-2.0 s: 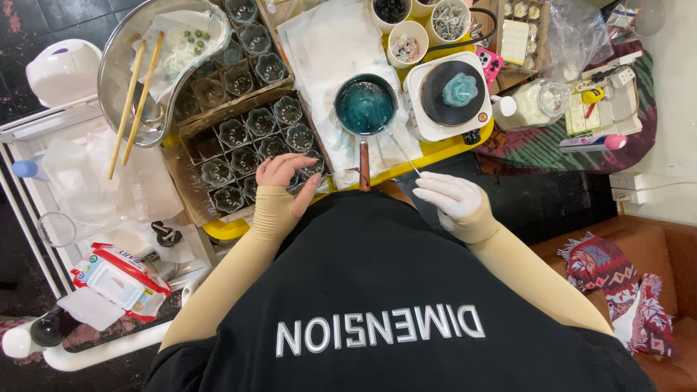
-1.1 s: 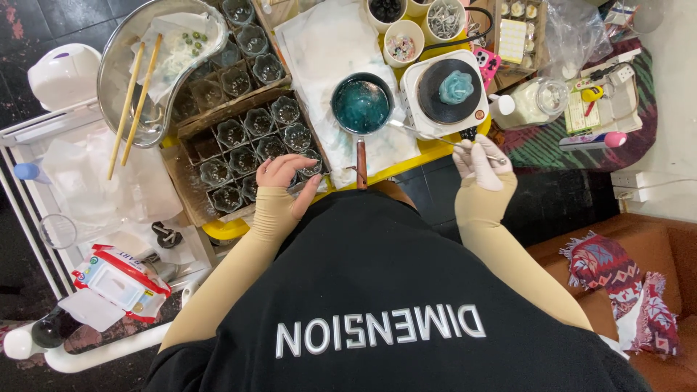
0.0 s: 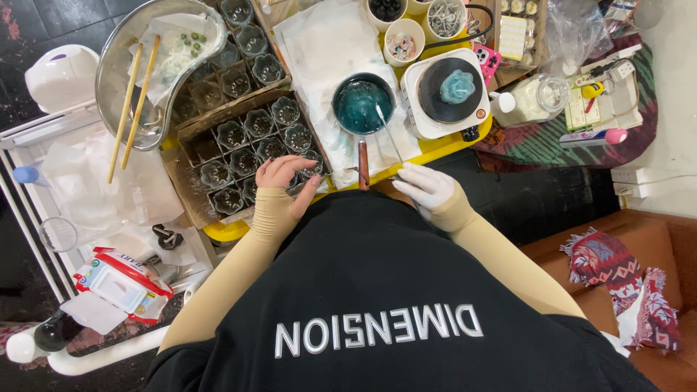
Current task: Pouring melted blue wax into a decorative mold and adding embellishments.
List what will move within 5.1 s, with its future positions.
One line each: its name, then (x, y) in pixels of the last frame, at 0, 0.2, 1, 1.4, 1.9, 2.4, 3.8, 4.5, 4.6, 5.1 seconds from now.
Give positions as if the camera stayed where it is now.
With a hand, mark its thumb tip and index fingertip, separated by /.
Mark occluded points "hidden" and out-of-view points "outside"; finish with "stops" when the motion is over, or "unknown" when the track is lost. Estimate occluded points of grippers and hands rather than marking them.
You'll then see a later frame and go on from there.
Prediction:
long thin metal spoon: (393, 144) (396, 160) (447, 139) (548, 115) (523, 68) (509, 65) (332, 154) (337, 154) (346, 133) (399, 115)
flower-shaped glass mold with blue wax: (457, 88) (457, 88) (457, 88) (457, 88) (457, 88) (445, 80) (312, 137) (311, 158) (315, 158) (340, 137)
left hand: (317, 182)/(312, 166) (317, 181)/(312, 166) (322, 179)/(318, 164) (342, 169)/(336, 153) (434, 121)/(422, 83) (441, 107)/(426, 77) (333, 153)/(309, 129) (325, 173)/(314, 140) (327, 175)/(317, 141) (348, 159)/(340, 122)
right hand: (409, 192)/(398, 181) (420, 204)/(404, 195) (483, 149)/(483, 134) (585, 118)/(604, 103) (542, 66)/(544, 54) (526, 64)/(526, 55) (347, 156)/(322, 157) (357, 154)/(349, 162) (359, 138)/(357, 143) (420, 109)/(423, 112)

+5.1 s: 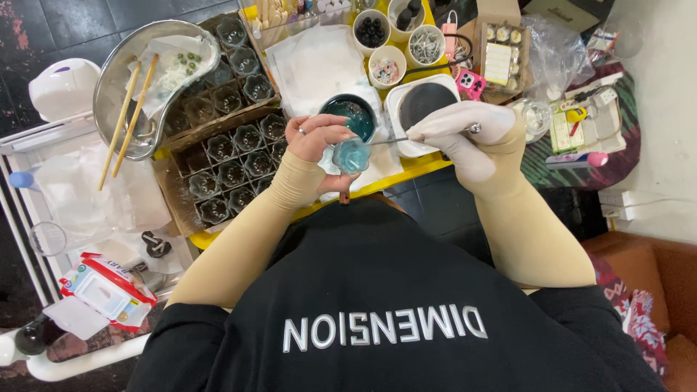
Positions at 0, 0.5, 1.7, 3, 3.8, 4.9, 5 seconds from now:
long thin metal spoon: (412, 137) (431, 94) (421, 104) (396, 122) (396, 115) (390, 143) (380, 147)
flower-shaped glass mold with blue wax: (351, 156) (371, 117) hidden hidden (348, 117) (312, 111) (309, 108)
left hand: (353, 177)/(348, 141) (367, 138)/(361, 102) (333, 123)/(343, 95) (335, 137)/(336, 98) (338, 148)/(330, 107) (313, 130)/(309, 102) (307, 127)/(308, 98)
right hand: (433, 133)/(435, 135) (456, 91)/(458, 86) (453, 100)/(450, 92) (399, 130)/(395, 121) (408, 125)/(404, 115) (422, 150)/(422, 144) (410, 155)/(409, 149)

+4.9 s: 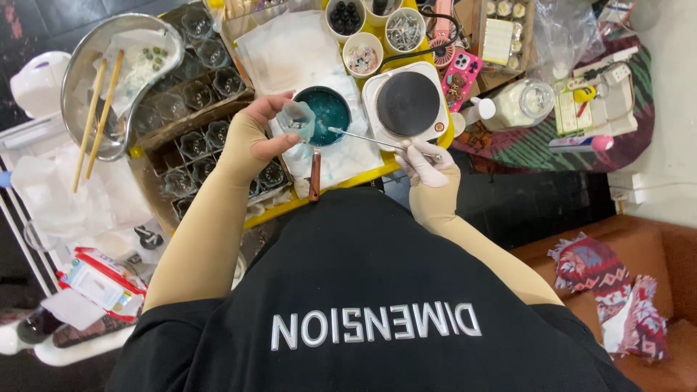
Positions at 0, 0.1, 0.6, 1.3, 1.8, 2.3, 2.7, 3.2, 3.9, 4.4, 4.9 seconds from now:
long thin metal spoon: (382, 144) (371, 149) (333, 146) (324, 147) (349, 140) (374, 145) (386, 152) (326, 134) (340, 168) (366, 169) (394, 177)
flower-shaped glass mold with blue wax: (294, 121) (291, 119) (294, 119) (280, 139) (262, 137) (261, 140) (261, 143) (258, 144) (259, 143) (336, 103) (383, 102)
left hand: (299, 138)/(295, 108) (292, 135)/(293, 104) (297, 142)/(285, 108) (284, 162)/(273, 132) (269, 158)/(256, 130) (268, 160)/(254, 133) (269, 163)/(255, 134) (266, 165)/(252, 137) (267, 165)/(251, 136) (336, 126)/(333, 89) (365, 120)/(385, 92)
right hand: (415, 150)/(415, 144) (403, 156)/(401, 149) (354, 170)/(350, 162) (340, 179)/(327, 169) (381, 151)/(382, 146) (404, 155)/(409, 149) (417, 162)/(421, 155) (344, 188)/(330, 179) (360, 210)/(347, 206) (389, 211)/(382, 207) (422, 199)/(424, 195)

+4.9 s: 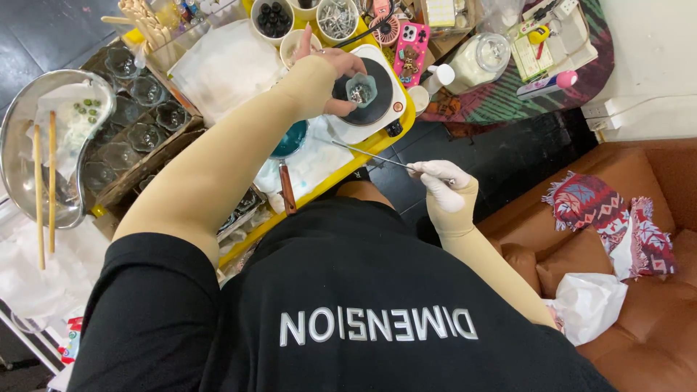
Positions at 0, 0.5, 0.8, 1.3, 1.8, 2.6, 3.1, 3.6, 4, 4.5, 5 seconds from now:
long thin metal spoon: (390, 161) (366, 141) (336, 131) (352, 137) (338, 127) (372, 140) (427, 92) (412, 60) (401, 62) stops
flower-shaped glass mold with blue wax: (360, 89) (367, 84) (367, 84) (367, 84) (367, 84) (367, 84) (367, 84) (367, 84) (381, 96) stops
left hand: (347, 111)/(360, 78) (296, 86)/(281, 41) (224, 143)/(210, 129) (219, 162)/(207, 150) (225, 167)/(212, 156) (224, 171)/(212, 160) (315, 162)/(300, 142) (385, 127)/(364, 83) (385, 121)/(371, 91) (388, 119)/(368, 92) (387, 114)/(364, 94)
right hand: (423, 176)/(424, 172) (404, 150)/(400, 139) (375, 136)/(373, 128) (389, 137)/(386, 130) (377, 140)/(379, 130) (419, 150)/(422, 139) (454, 87)/(452, 92) (435, 48)/(421, 55) (420, 50)/(403, 59) (428, 48)/(407, 60) (435, 47)/(413, 57)

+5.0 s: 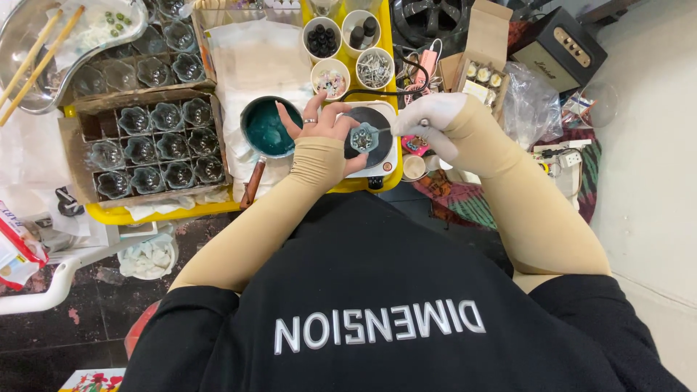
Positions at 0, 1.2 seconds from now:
left hand: (363, 158)/(353, 133) (366, 158)/(351, 117)

